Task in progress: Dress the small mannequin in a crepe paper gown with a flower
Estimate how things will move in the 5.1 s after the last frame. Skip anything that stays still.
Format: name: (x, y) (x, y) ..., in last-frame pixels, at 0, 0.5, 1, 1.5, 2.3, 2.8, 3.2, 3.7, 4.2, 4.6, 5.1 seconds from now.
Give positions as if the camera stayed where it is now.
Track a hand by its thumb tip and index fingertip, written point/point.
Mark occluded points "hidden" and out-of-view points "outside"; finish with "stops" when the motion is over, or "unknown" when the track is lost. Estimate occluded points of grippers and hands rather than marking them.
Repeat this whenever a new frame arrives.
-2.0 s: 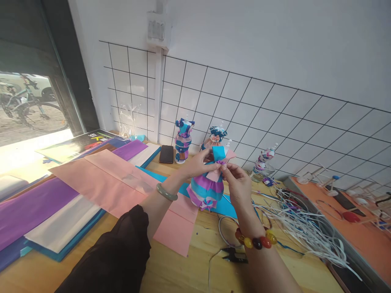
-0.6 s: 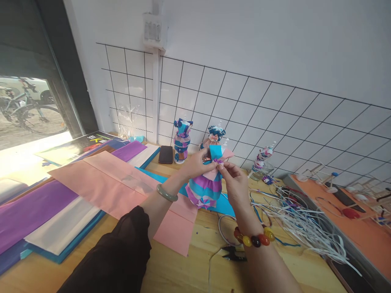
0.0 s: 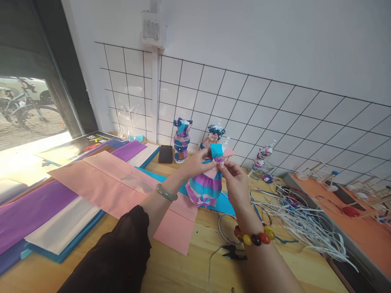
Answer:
small mannequin in striped crepe paper gown: (207, 180) (207, 179) (207, 179) (207, 179) (207, 179) (209, 178) (221, 165) (205, 163) stops
small purple paper flower: (219, 161) (218, 161) (218, 161) (219, 161) (217, 160) (217, 163) (229, 153) (211, 152) stops
left hand: (218, 163)/(220, 152) (218, 163)/(220, 153) (217, 162)/(220, 153) (219, 163)/(222, 154) (216, 160)/(218, 152) (216, 163)/(219, 157) (194, 136)/(195, 127) (180, 126)/(185, 126) (184, 129)/(187, 128) (189, 133)/(188, 127) (224, 155)/(226, 152)
right hand: (221, 165)/(222, 163) (221, 165)/(222, 163) (221, 165)/(222, 163) (221, 164)/(222, 163) (235, 161)/(231, 162) (223, 140)/(222, 146) (235, 130)/(233, 138) (215, 131)/(215, 136) (214, 132)/(213, 138) (236, 142)/(236, 137) (244, 240)/(236, 235)

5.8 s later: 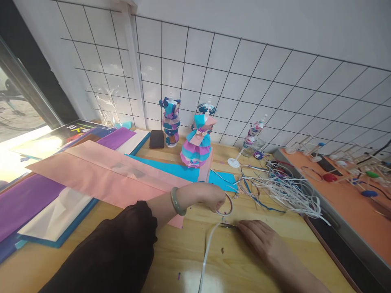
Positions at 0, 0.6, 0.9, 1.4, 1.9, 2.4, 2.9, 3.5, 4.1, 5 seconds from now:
thin roll of white double-sided tape: (224, 203) (226, 209) (225, 210) (226, 204) (232, 195) (232, 188) (231, 178) (234, 184) (232, 186) (265, 207)
black and yellow thread snips: (236, 228) (237, 233) (234, 236) (237, 247) (240, 228) stops
left hand: (215, 210)/(215, 209) (225, 214)/(232, 217) (224, 215)/(232, 224) (224, 209)/(236, 213) (230, 198)/(244, 202) (227, 192)/(239, 193) (231, 184)/(242, 179) (234, 189)/(245, 181) (229, 185)/(239, 185) (232, 198)/(231, 200)
right hand: (251, 235)/(236, 227) (249, 245)/(236, 233) (247, 251)/(235, 240) (256, 263)/(239, 249) (238, 214)/(237, 207) (236, 209)/(229, 204) (230, 211)/(228, 212) (231, 203)/(226, 199) (240, 200)/(243, 216) (257, 198)/(257, 187)

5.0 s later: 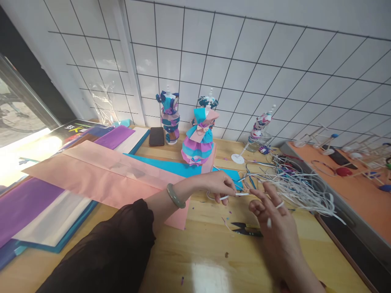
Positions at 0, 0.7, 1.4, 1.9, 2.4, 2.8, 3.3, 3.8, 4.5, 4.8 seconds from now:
thin roll of white double-sided tape: (274, 207) (253, 202) (258, 201) (255, 201) (258, 201) (259, 203) (267, 206) (260, 205) stops
left hand: (237, 197)/(236, 200) (237, 204)/(240, 207) (237, 204)/(238, 207) (239, 201)/(236, 203) (238, 199)/(234, 202) (240, 197)/(239, 201) (243, 199)/(246, 202) (242, 190)/(246, 191) (243, 195)/(246, 195) (244, 193)/(247, 192)
right hand: (265, 198)/(265, 185) (244, 201)/(241, 199) (245, 202)/(243, 201) (246, 201)/(243, 201) (251, 198)/(247, 197) (249, 199)/(242, 203) (255, 197)/(254, 204) (247, 204)/(247, 190) stops

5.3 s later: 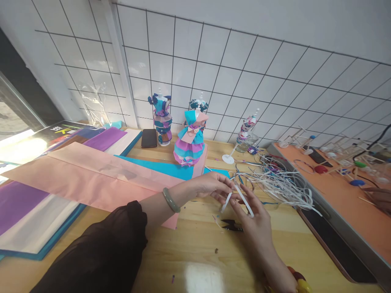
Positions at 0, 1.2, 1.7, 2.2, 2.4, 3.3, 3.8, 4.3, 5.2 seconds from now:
thin roll of white double-sided tape: (243, 200) (239, 197) (229, 194) (229, 190) (229, 187) (224, 184) (223, 184) (221, 186) (227, 184)
left hand: (238, 193)/(236, 190) (229, 184)/(232, 183) (230, 179)/(233, 178) (227, 176)/(232, 174) (227, 175)/(231, 174) (228, 177)/(232, 176) (226, 178)/(230, 176) (228, 181)/(232, 180) (230, 183)/(235, 173)
right hand: (233, 200)/(240, 184) (235, 199)/(239, 188) (226, 203)/(235, 182) (225, 203)/(229, 183) (231, 199)/(237, 184) (230, 200)/(233, 187) (226, 207)/(223, 191) (236, 215)/(228, 187) (237, 197)/(238, 191)

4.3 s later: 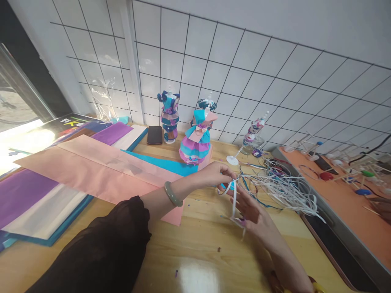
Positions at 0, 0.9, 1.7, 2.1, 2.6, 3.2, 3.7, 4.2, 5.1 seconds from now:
thin roll of white double-sided tape: (227, 186) (232, 185) (230, 186) (233, 188) (239, 203) (242, 193) (224, 200) (219, 203) (217, 206)
left hand: (233, 181)/(237, 181) (235, 184)/(241, 175) (234, 184)/(241, 174) (237, 188)/(244, 178) (241, 203)/(256, 194) (236, 175)/(247, 167) (189, 108)/(188, 99) (193, 123)/(187, 114) (189, 119)/(185, 110)
right hand: (241, 215)/(233, 187) (242, 198)/(243, 192) (249, 194)/(242, 191) (244, 197)/(243, 189) (245, 196)/(240, 196) (244, 197)/(241, 195) (220, 213)/(214, 206) (218, 215)/(212, 209) (224, 127)/(223, 127)

